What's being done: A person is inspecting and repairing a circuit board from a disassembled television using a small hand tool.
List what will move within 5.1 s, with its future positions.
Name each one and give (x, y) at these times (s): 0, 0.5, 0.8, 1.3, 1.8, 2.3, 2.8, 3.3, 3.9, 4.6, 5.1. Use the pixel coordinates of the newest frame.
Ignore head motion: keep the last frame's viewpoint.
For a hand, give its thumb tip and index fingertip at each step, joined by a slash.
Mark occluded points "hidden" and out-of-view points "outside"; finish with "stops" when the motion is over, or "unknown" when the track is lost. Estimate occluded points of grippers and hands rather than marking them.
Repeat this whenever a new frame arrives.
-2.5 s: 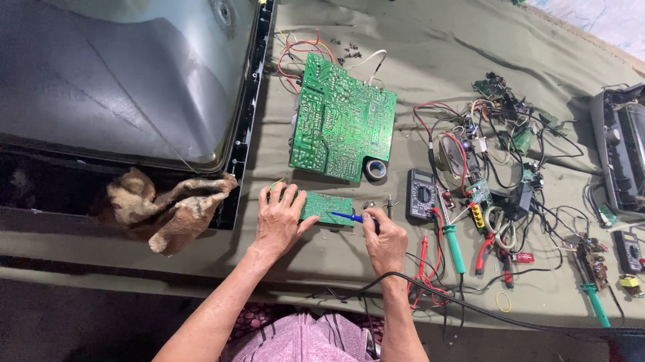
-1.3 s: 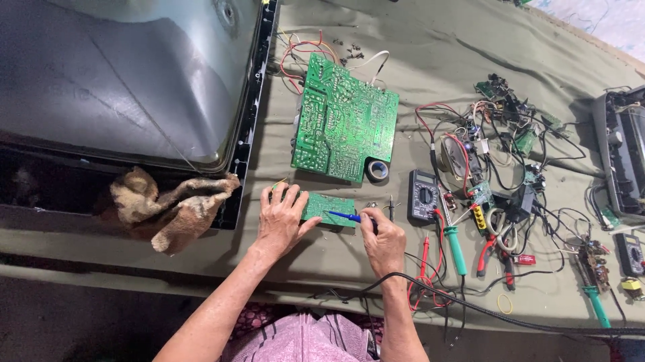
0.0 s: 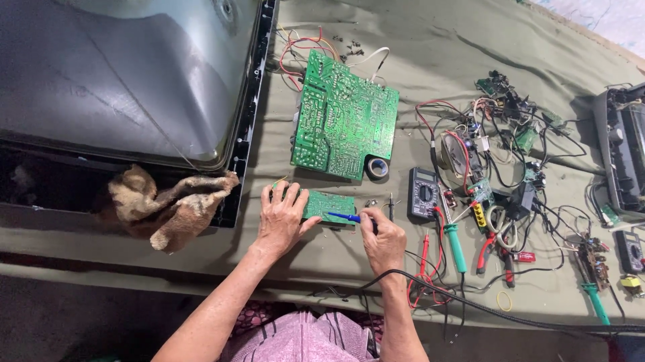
small blue-handled hand tool: (353, 218) (360, 212) (336, 198) (276, 205) (285, 203) (290, 211) (291, 209) (286, 211) (291, 211) stops
left hand: (319, 217)/(305, 193) (343, 219)/(346, 193) (333, 203)/(340, 193) (284, 205)/(281, 201) (292, 201)/(289, 198) (297, 211)/(296, 207) (299, 207)/(296, 203) (295, 208)/(292, 206) (298, 208)/(296, 205) (301, 211)/(299, 208) (301, 206)/(298, 204)
right hand: (363, 215)/(360, 216) (359, 212)/(367, 209) (341, 212)/(349, 188) (315, 225)/(332, 191) (313, 222)/(328, 190) (312, 220)/(328, 191) unknown

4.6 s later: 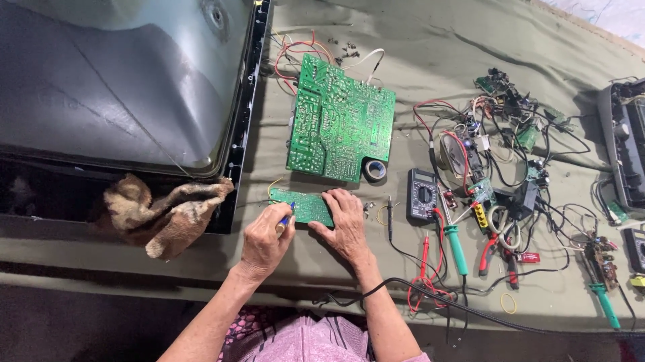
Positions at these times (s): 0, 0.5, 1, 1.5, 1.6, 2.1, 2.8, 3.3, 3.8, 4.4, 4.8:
small blue-handled hand tool: (285, 219) (284, 216) (284, 213) (283, 214) (282, 213) (282, 211) (284, 206) (281, 210) (281, 210) (279, 213) (280, 215)
left hand: (294, 217)/(291, 214) (293, 212)/(290, 210) (293, 211)/(290, 209) (291, 212)/(289, 210) (289, 209)/(288, 207) (289, 208)/(288, 206) (291, 203)/(289, 201) (288, 208)/(287, 206) (289, 207)/(288, 205) (287, 210)/(285, 210) (288, 213)/(286, 211)

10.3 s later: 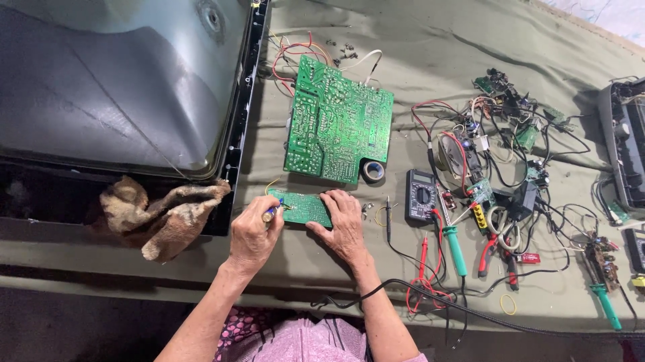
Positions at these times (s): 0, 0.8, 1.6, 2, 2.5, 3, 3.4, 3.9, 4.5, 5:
small blue-handled hand tool: (273, 210) (273, 209) (265, 207) (267, 208) (265, 209) (260, 208) (263, 211) (263, 208) (260, 204) (257, 207)
left hand: (278, 207)/(279, 207) (280, 207)/(279, 207) (274, 202)/(272, 202) (276, 205)/(274, 204) (272, 204)/(272, 206) (268, 204)/(267, 204) (271, 206)/(270, 205) (269, 204)/(269, 203) stops

